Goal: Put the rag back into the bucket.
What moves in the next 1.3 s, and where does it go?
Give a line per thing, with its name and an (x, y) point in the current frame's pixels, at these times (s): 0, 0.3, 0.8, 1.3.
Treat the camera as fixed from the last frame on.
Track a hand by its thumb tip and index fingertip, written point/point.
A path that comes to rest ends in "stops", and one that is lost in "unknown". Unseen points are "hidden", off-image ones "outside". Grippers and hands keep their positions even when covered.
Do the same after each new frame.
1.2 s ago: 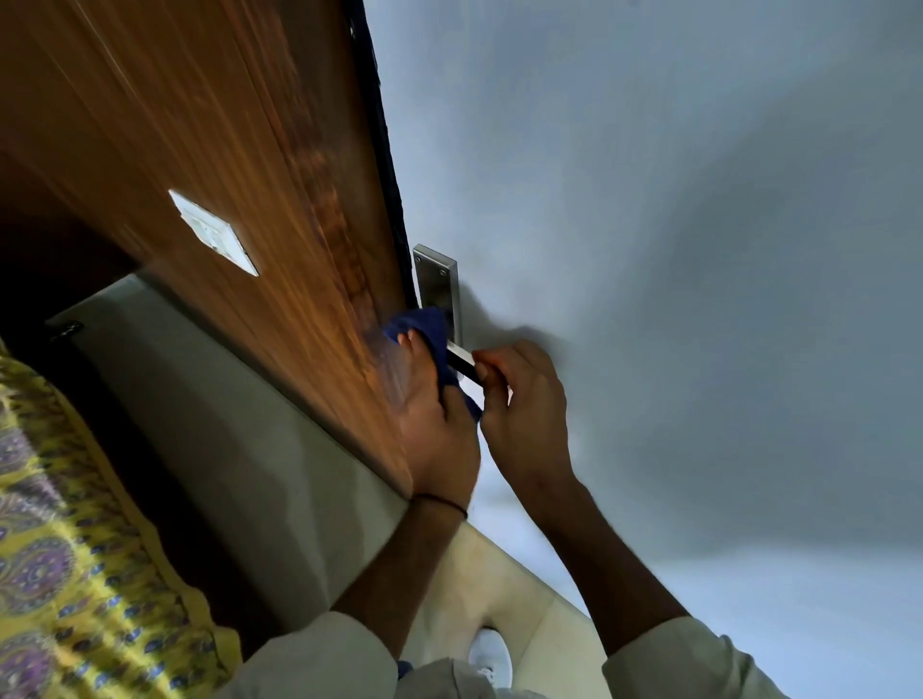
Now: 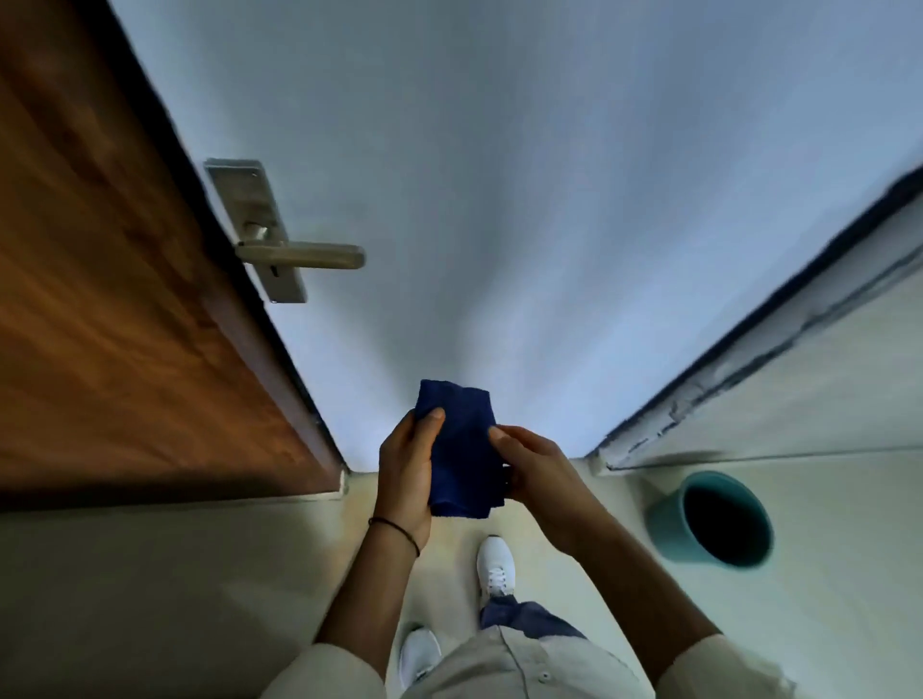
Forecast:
dark blue rag: (461, 448) (594, 473) (838, 532) (815, 543)
left hand: (440, 413)/(452, 407) (581, 438)/(591, 423) (805, 488)/(802, 476) (788, 519)/(787, 508)
right hand: (496, 426)/(477, 431) (611, 466)/(591, 458) (862, 543)/(853, 520) (839, 563)/(827, 535)

